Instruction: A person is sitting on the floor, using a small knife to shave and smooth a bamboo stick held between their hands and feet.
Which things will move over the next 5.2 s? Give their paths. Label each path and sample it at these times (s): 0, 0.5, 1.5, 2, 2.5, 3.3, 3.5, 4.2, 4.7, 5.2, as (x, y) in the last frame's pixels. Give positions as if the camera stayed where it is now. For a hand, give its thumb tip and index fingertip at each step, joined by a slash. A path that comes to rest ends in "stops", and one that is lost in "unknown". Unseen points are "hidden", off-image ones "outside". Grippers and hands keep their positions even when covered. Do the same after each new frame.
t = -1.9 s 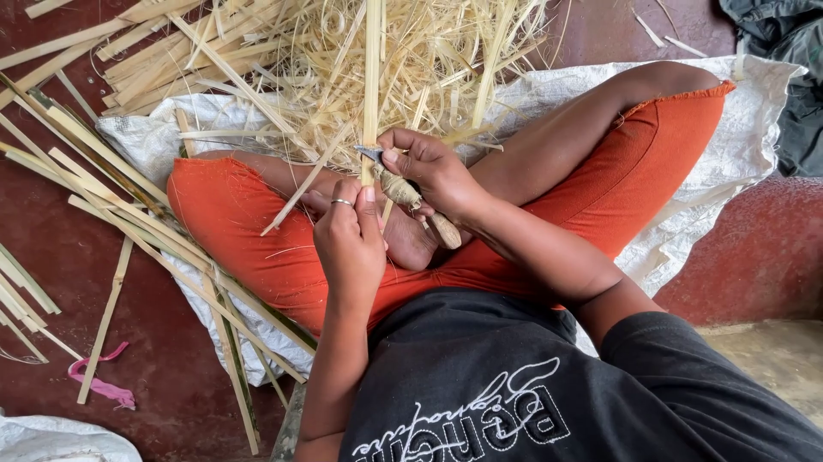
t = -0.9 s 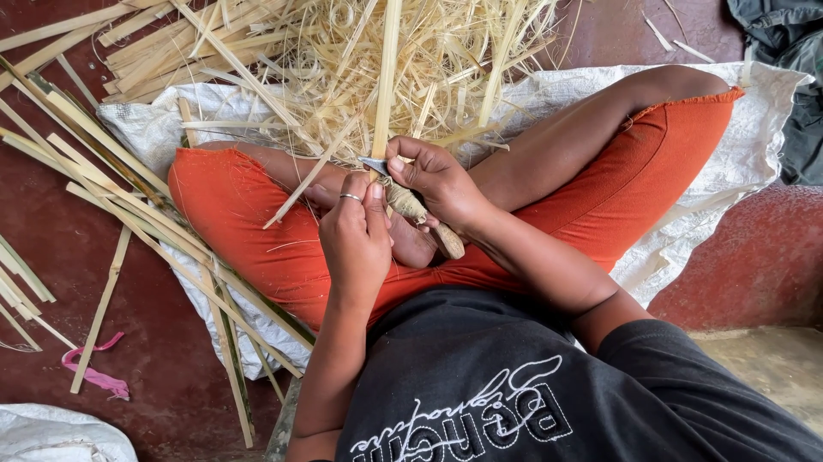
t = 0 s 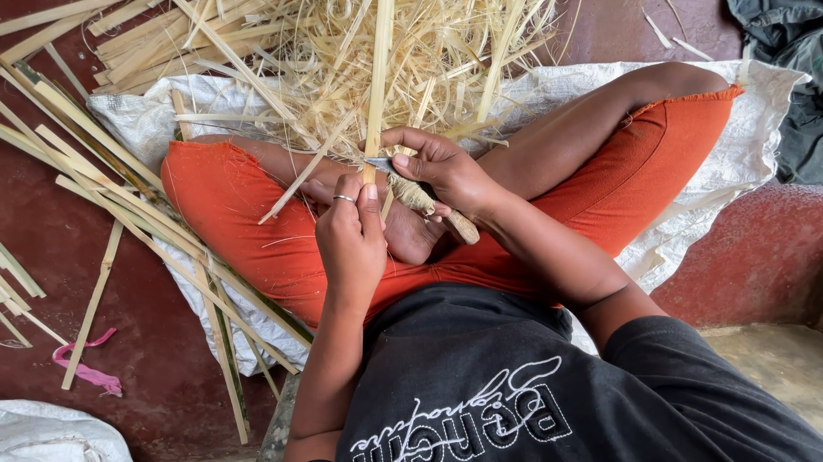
small knife with wooden handle: (424, 196) (419, 196) (426, 196) (423, 195) (451, 161) (440, 176) (441, 173) (432, 204) (445, 185) (556, 75)
long green-backed bamboo strip: (378, 100) (387, 96) (388, 88) (384, 96) (416, 100) (394, 102) (394, 101) (401, 100) (412, 117) (456, 137)
left hand: (364, 184)/(373, 188) (382, 190)/(389, 191) (378, 170)/(384, 167) (374, 174)/(381, 178) (385, 197)/(392, 195) (376, 200)/(384, 195) (375, 198)/(382, 195) (377, 195)/(387, 198) (384, 217)/(389, 213) (387, 254)/(391, 252)
right hand: (397, 158)/(379, 150) (394, 146)/(382, 157) (393, 157)/(378, 148) (397, 155)/(387, 153) (431, 115)/(417, 106) (422, 151)/(408, 139) (422, 145)/(406, 137) (407, 178)/(394, 178) (421, 156)/(413, 148) (542, 33)/(525, 12)

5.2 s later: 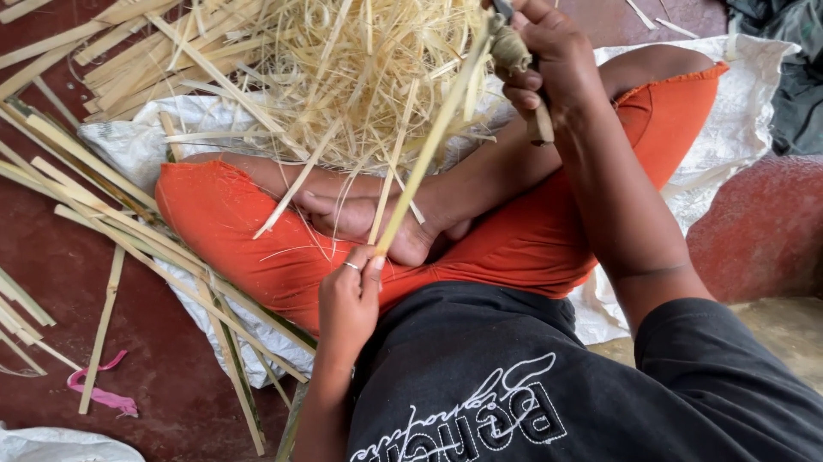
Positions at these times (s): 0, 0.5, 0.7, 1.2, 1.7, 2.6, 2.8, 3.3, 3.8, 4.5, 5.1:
small knife with wooden handle: (527, 71) (432, 192) (428, 194) (439, 171) (444, 169) (420, 151) (422, 122) (422, 128) (406, 196) stops
long green-backed bamboo strip: (435, 139) (401, 107) (395, 108) (399, 126) (408, 125) (366, 128) (376, 138) (376, 182) (346, 177) (363, 164) (362, 161)
left hand: (377, 260)/(382, 257) (366, 208)/(372, 207) (364, 215)/(370, 211) (366, 239)/(370, 231) (368, 253)/(368, 245) (355, 195)/(374, 194) (362, 204)/(377, 193) (357, 195)/(392, 196) (348, 189)/(357, 186) (357, 204)/(366, 208) (357, 229)/(367, 228)
right hand: (510, 30)/(491, 11) (401, 169)/(380, 162) (398, 168)/(382, 169) (415, 142)/(400, 135) (424, 133)/(409, 128) (394, 117)/(385, 118) (391, 91)/(379, 78) (401, 84)/(378, 76) (377, 174)/(339, 152) (380, 172)/(350, 155) (382, 172)/(354, 159)

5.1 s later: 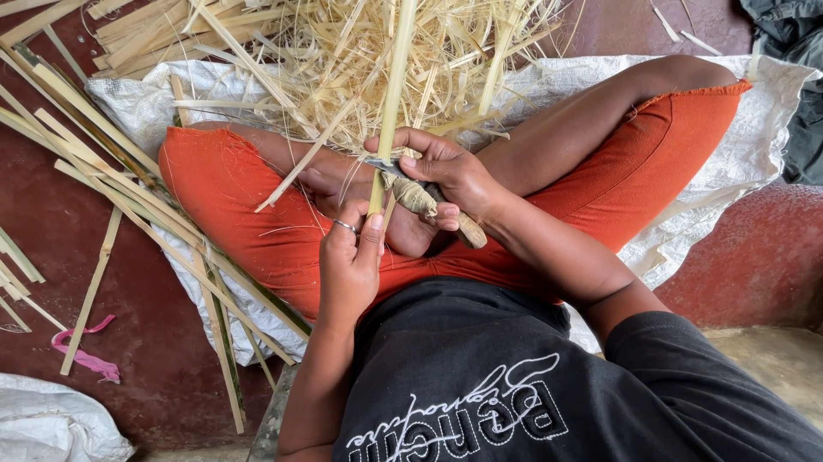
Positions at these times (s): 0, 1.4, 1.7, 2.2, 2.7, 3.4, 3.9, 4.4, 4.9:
small knife with wooden handle: (431, 193) (437, 198) (437, 197) (439, 180) (490, 92) (427, 192) (438, 194) (442, 189) (486, 149)
long green-backed bamboo strip: (385, 148) (388, 135) (387, 139) (389, 135) (376, 134) (387, 166) (387, 187) (389, 191) (397, 183)
left hand: (372, 216)/(382, 217) (369, 218)/(375, 216) (370, 217)/(379, 217) (373, 223)/(382, 224) (361, 198)/(370, 184) (377, 189)/(376, 185) (378, 212)/(375, 205) (378, 218)/(377, 205) (393, 202)/(388, 199)
right hand: (404, 161)/(377, 145) (415, 171)/(397, 151) (412, 165)/(392, 149) (416, 141)/(401, 128) (472, 48)/(437, 24) (409, 160)/(384, 149) (418, 158)/(396, 140) (422, 148)/(400, 140) (466, 108)/(446, 71)

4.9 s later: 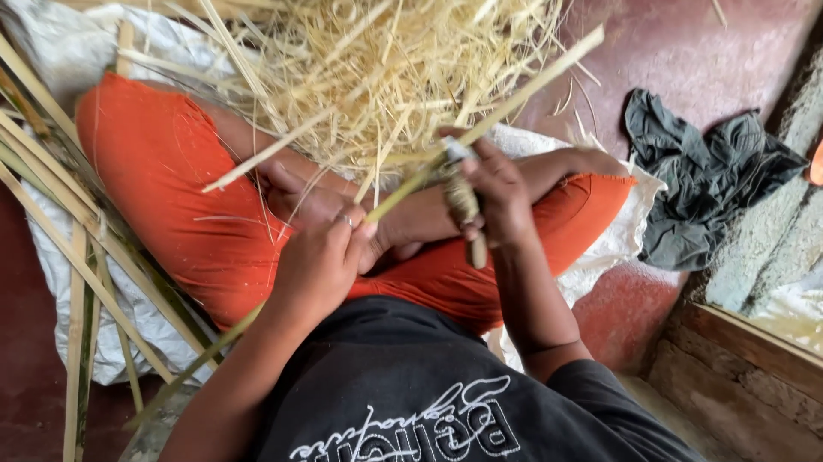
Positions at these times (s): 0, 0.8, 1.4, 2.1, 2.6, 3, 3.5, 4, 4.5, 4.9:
small knife with wooden handle: (468, 199) (446, 221) (527, 135) (433, 201) (424, 219) (416, 226) (416, 230) (442, 224) (421, 244) (426, 243)
long green-backed bamboo strip: (379, 212) (364, 238) (333, 257) (334, 231) (344, 234) (338, 224) (343, 227) (352, 229) (389, 191) (380, 208)
left hand: (369, 229)/(360, 225) (356, 249)/(354, 237) (323, 272)/(321, 271) (331, 236)/(317, 251) (327, 251)/(321, 263) (323, 238)/(323, 241) (316, 253)/(318, 261) (316, 263)/(315, 264) (372, 207)/(372, 223) (367, 215)/(367, 225)
right hand: (462, 162)/(446, 126) (439, 177)/(429, 172) (550, 82)/(521, 64) (428, 154)/(413, 138) (410, 183)/(393, 182) (400, 192)/(388, 166) (405, 195)/(388, 163) (430, 185)/(416, 153) (401, 213)/(393, 191) (413, 211)/(398, 184)

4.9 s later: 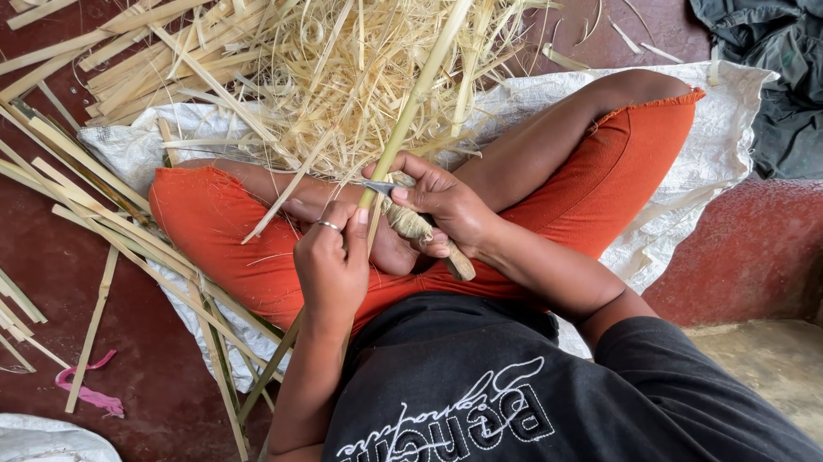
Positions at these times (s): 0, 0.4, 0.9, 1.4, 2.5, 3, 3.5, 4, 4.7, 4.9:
small knife with wooden handle: (423, 222) (442, 203) (449, 196) (580, 75) (429, 232) (439, 192) (425, 208) (440, 203) (482, 159) (474, 165)
long green-backed bamboo strip: (368, 199) (380, 208) (382, 205) (335, 265) (340, 247) (352, 259) (339, 246) (356, 252) (350, 265) (353, 261)
left hand: (358, 209)/(364, 218) (371, 222)/(376, 234) (373, 228)/(374, 236) (331, 271)/(335, 274) (335, 251)/(341, 262) (347, 262)/(351, 271) (336, 248)/(342, 258) (353, 258)/(355, 263) stops
right hand: (399, 193)/(378, 170) (418, 170)/(393, 152) (431, 158)/(411, 144) (601, 32)/(581, 23) (407, 205)/(387, 166) (429, 143)/(407, 129) (403, 184)/(382, 148) (420, 169)/(401, 131) (459, 116)/(456, 92) (450, 117)/(429, 98)

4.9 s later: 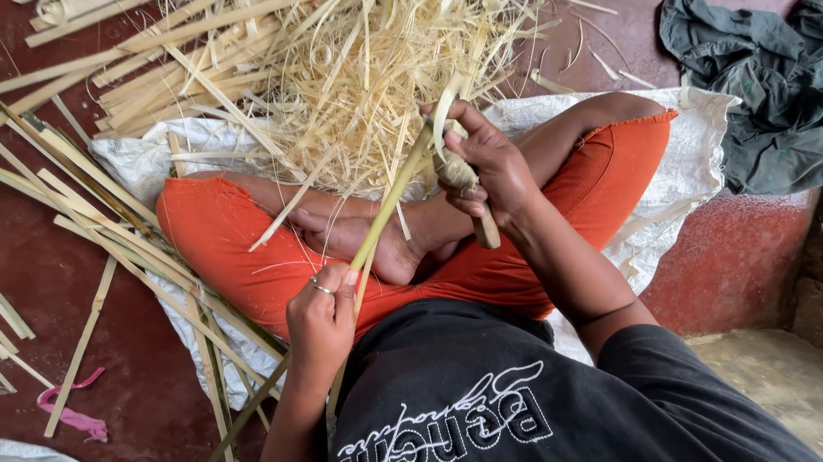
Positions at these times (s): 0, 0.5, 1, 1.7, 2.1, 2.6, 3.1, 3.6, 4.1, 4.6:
small knife with wooden handle: (469, 177) (655, 18) (457, 94) (417, 189) (398, 197) (431, 157) (409, 223) (407, 233) (402, 241) (439, 178)
long green-backed bamboo strip: (354, 269) (299, 283) (235, 210) (300, 104) (359, 99) (388, 130) (365, 121) (385, 119) (387, 125) (409, 139)
left hand: (350, 272)/(350, 276) (297, 284)/(301, 289) (241, 201)/(251, 203) (317, 160)/(328, 159) (350, 186)/(348, 184) (370, 230)/(369, 233) (357, 213)/(364, 209) (374, 204)/(370, 222) (371, 213)/(360, 242) (377, 235)/(384, 226)
right hand: (447, 133)/(428, 116) outside (442, 135)/(441, 136) (410, 159)/(408, 124) (364, 173)/(341, 160) (404, 119)/(380, 111) (387, 209)/(367, 184) (382, 212)/(368, 195) (376, 218)/(364, 201) (426, 145)/(418, 130)

